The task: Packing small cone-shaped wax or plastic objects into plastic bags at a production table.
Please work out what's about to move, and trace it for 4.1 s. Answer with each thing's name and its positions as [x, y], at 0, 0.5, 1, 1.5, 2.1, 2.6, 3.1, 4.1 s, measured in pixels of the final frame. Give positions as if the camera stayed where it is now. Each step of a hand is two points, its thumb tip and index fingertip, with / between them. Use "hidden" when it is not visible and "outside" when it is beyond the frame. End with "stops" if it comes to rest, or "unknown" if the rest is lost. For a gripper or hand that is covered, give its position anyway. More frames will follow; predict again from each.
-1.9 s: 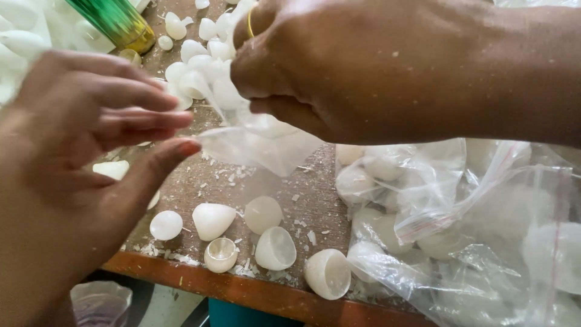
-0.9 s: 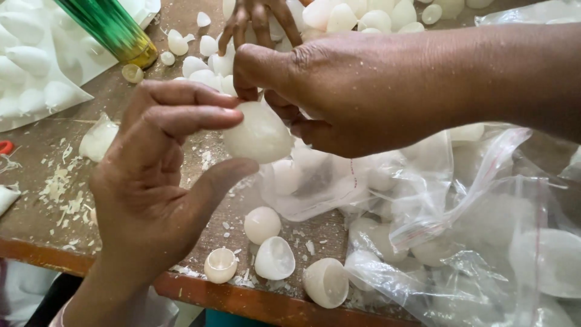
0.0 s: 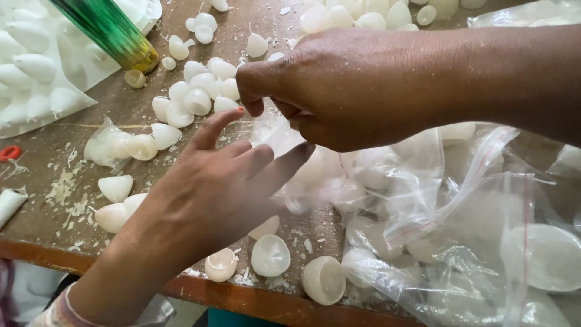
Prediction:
clear zip bag with red stripe: [304, 163] [269, 144] [279, 135] [280, 133] [281, 117] [294, 124] [290, 132] [224, 127]
cream wax cone: [265, 227] [265, 227] [265, 227] [236, 241] [316, 175] [293, 175] [264, 123] hidden
left hand: [292, 202]/[303, 149] [236, 179]/[235, 165] [205, 161]/[186, 165] [248, 260]/[250, 219] [311, 202]/[317, 149] [285, 166]/[298, 146] [235, 129]/[248, 99] [152, 89]/[148, 90]
right hand: [286, 117]/[250, 104] [278, 76]/[292, 83] [262, 62]/[270, 62] [255, 47]/[261, 46] [261, 104]/[219, 49] [258, 62]/[236, 33] [258, 75]/[242, 40] [280, 53]/[292, 51]

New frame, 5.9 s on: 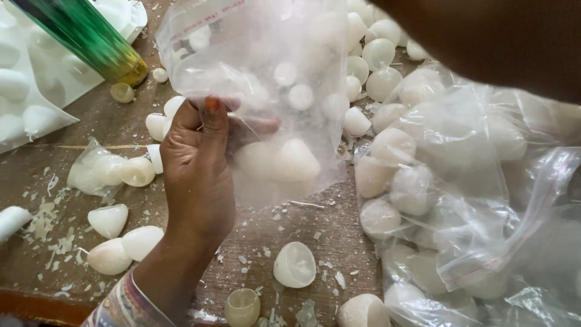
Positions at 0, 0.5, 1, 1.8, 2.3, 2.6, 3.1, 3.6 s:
clear zip bag with red stripe: [263, 100] [287, 156] [331, 172] [413, 214] hidden hidden hidden [376, 199]
left hand: [217, 101]/[241, 106] [214, 115]/[247, 138] [315, 144]/[264, 91] [419, 273]/[400, 124] [353, 175]/[366, 129] [329, 189]/[348, 151] [363, 192]/[383, 152] [361, 144]/[317, 20]

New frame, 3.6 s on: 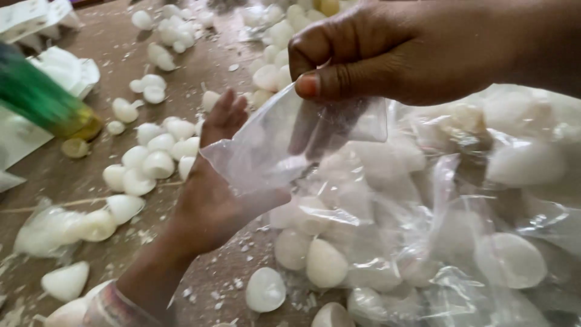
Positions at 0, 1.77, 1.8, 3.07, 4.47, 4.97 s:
clear zip bag with red stripe: [327, 236] [327, 236] [327, 236] [327, 236] [301, 238] [310, 238]
clear zip bag with red stripe: [290, 141] [229, 156] [224, 157] [233, 174] [233, 162] [230, 143]
hollow beige wax cone: [332, 317] [332, 317] [332, 317] [181, 215] [253, 180] [244, 195]
left hand: [280, 190]/[235, 100] [203, 170]/[182, 145] [199, 174]/[175, 144] [206, 229]/[177, 199] [294, 270]/[274, 207] [351, 304]/[264, 208]
right hand: [313, 84]/[329, 95] [262, 149]/[246, 139] [262, 153]/[245, 142] [274, 191]/[228, 171] [238, 145]/[219, 132] [256, 135]/[233, 127]

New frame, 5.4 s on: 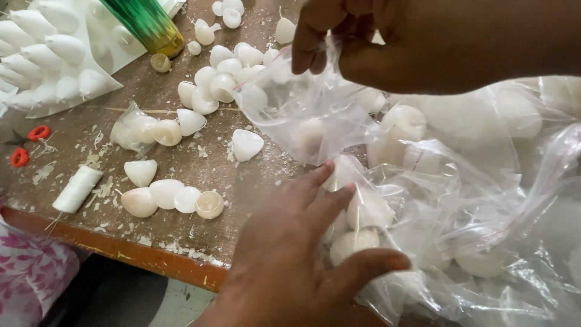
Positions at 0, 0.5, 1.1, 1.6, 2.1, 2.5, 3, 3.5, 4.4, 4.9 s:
clear zip bag with red stripe: [372, 223] [394, 257] stops
clear zip bag with red stripe: [304, 109] [301, 111] [305, 86] [292, 92] [292, 114] [301, 117] [314, 86] [284, 88] hidden hidden
hollow beige wax cone: [310, 136] [308, 136] [318, 115] [332, 130] [331, 134] [325, 133] [330, 123] [286, 133] hidden hidden
hollow white wax cone: [246, 144] [246, 144] [246, 144] [246, 144] [208, 95] [287, 96] [300, 111] [312, 125] hidden hidden
hollow white wax cone: [223, 88] hidden hidden hidden hidden hidden hidden hidden hidden [287, 62]
left hand: [390, 265]/[329, 185] [257, 122]/[252, 107] [249, 97]/[238, 65] [236, 94]/[232, 86] [221, 124]/[216, 102] [302, 128]/[282, 89] [260, 58]/[301, 20] [207, 24]/outside [229, 101]/[215, 77] [259, 53]/[263, 32]
right hand: [342, 59]/[313, 63] [318, 75]/[302, 67] [313, 65]/[326, 63] [335, 84]/[295, 41] [318, 94]/[253, 39] [315, 61]/[304, 45] unknown

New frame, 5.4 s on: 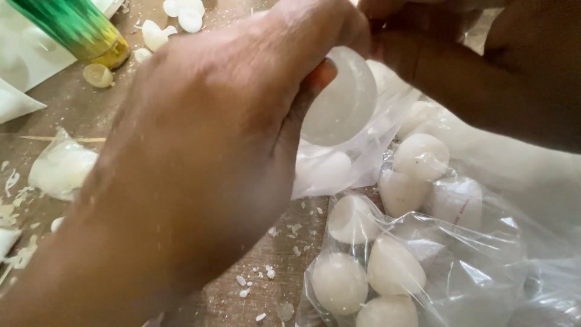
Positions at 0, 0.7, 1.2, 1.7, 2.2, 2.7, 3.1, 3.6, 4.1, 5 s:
clear zip bag with red stripe: [350, 150] [329, 141] [352, 140] [356, 160] [359, 114] [324, 100] [340, 114] [339, 118] [330, 116] [350, 130]
white wax cone: [227, 128] [227, 128] [253, 134] [363, 114] [359, 140] [323, 121] [351, 135] [345, 121] [361, 129] hidden
right hand: [370, 68]/[364, 47] [391, 46]/[376, 42] [390, 66]/[378, 55] [384, 76]/[401, 46] [409, 27]/[403, 9] [375, 80]/[396, 30] [399, 103]/[423, 77] [392, 86]/[402, 55] [395, 92]/[403, 92] [385, 67]/[396, 71]

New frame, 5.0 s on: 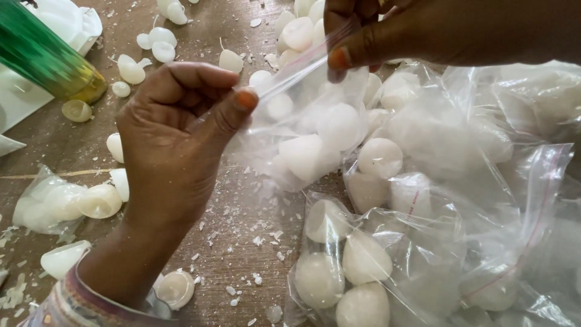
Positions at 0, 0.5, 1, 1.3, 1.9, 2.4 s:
clear zip bag with red stripe: [304, 123] [313, 151] [316, 151] [316, 156] [321, 153] [324, 151]
left hand: [237, 96]/[226, 80] [281, 141]/[278, 141] [284, 143]/[271, 138] [298, 145]/[279, 134] [291, 153]/[277, 154] [289, 145]/[273, 139]
right hand: [329, 62]/[342, 66] [330, 118]/[329, 97] [329, 120]/[333, 112] [330, 135]/[326, 125] [329, 127]/[324, 121] [329, 145]/[317, 121]

